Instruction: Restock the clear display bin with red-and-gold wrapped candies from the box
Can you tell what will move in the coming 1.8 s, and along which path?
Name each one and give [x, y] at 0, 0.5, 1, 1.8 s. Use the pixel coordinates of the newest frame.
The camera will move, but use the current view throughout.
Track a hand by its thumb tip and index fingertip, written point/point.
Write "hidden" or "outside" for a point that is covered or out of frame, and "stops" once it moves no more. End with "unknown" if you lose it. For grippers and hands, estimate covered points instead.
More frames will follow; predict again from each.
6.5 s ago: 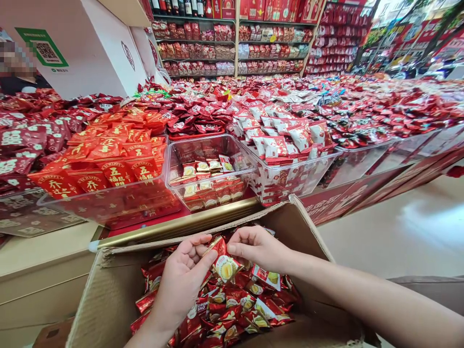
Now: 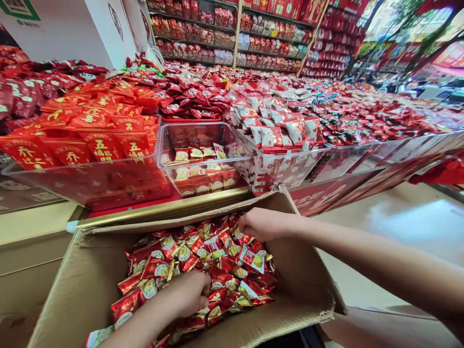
left hand: [203, 303]/[207, 300] [191, 264]/[194, 265] [207, 257]/[207, 258] [221, 272]/[221, 267]
right hand: [248, 232]/[244, 237] [226, 269]/[227, 263] [218, 269]/[218, 265] [206, 228]/[225, 240]

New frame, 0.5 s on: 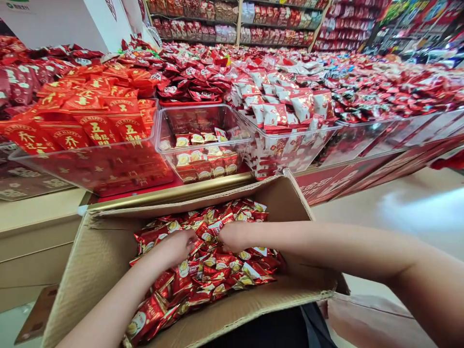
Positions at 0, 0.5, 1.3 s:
left hand: [194, 246]/[197, 247] [208, 239]/[208, 240] [218, 252]/[219, 247]
right hand: [227, 251]/[228, 246] [219, 250]/[219, 248] [203, 210]/[222, 222]

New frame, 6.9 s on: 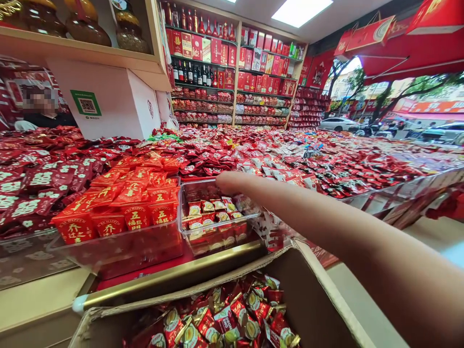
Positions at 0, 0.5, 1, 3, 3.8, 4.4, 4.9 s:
red-and-white durian candy packet: hidden hidden hidden [228, 305] [218, 298] [211, 304] hidden
right hand: [214, 192]/[215, 188] [281, 290]/[282, 295] [267, 290]/[264, 289] [234, 278]/[241, 293] [234, 291]/[245, 306] [240, 312]/[230, 305] [224, 195]/[225, 199]

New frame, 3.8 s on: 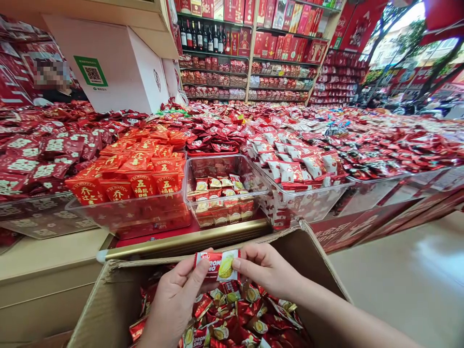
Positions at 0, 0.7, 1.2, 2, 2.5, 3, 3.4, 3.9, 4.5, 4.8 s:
red-and-gold durian candy packet: hidden hidden hidden hidden hidden hidden hidden [230, 286] [233, 302] [229, 272]
left hand: [211, 261]/[215, 248] [201, 255]/[215, 259] unknown
right hand: [234, 261]/[245, 275] [237, 281]/[228, 273] [230, 173]/[231, 176] [235, 176]/[234, 175] [230, 185]/[229, 181] [211, 195]/[207, 197] [242, 303]/[241, 295] [230, 263]/[244, 279] [228, 281]/[231, 289] [233, 258]/[239, 269]

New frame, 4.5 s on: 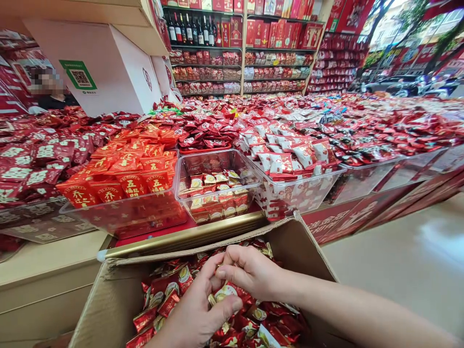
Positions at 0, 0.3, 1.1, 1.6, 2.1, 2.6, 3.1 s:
red-and-gold durian candy packet: [224, 293] [221, 266] [224, 269] [223, 265] [223, 265] [206, 265] [192, 212]
left hand: [240, 298]/[233, 256] [233, 276]/[221, 250] [225, 266]/[232, 255] [224, 266]/[230, 250] [235, 278]/[229, 258] [220, 280]/[212, 250] [175, 246]/[174, 236]
right hand: [218, 274]/[223, 282] [224, 252]/[231, 262] [224, 248]/[236, 262] [225, 250]/[238, 261] [225, 247]/[238, 258] [212, 250]/[221, 259] [183, 211]/[192, 218]

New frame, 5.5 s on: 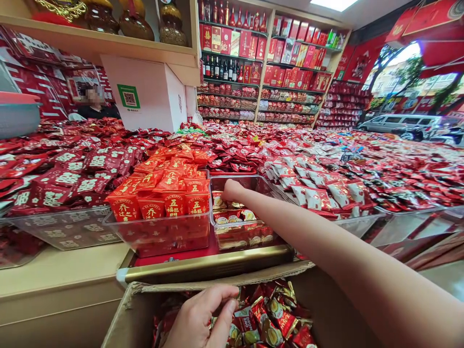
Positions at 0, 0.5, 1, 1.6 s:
left hand: [237, 302]/[244, 296] [230, 333]/[238, 323] unknown

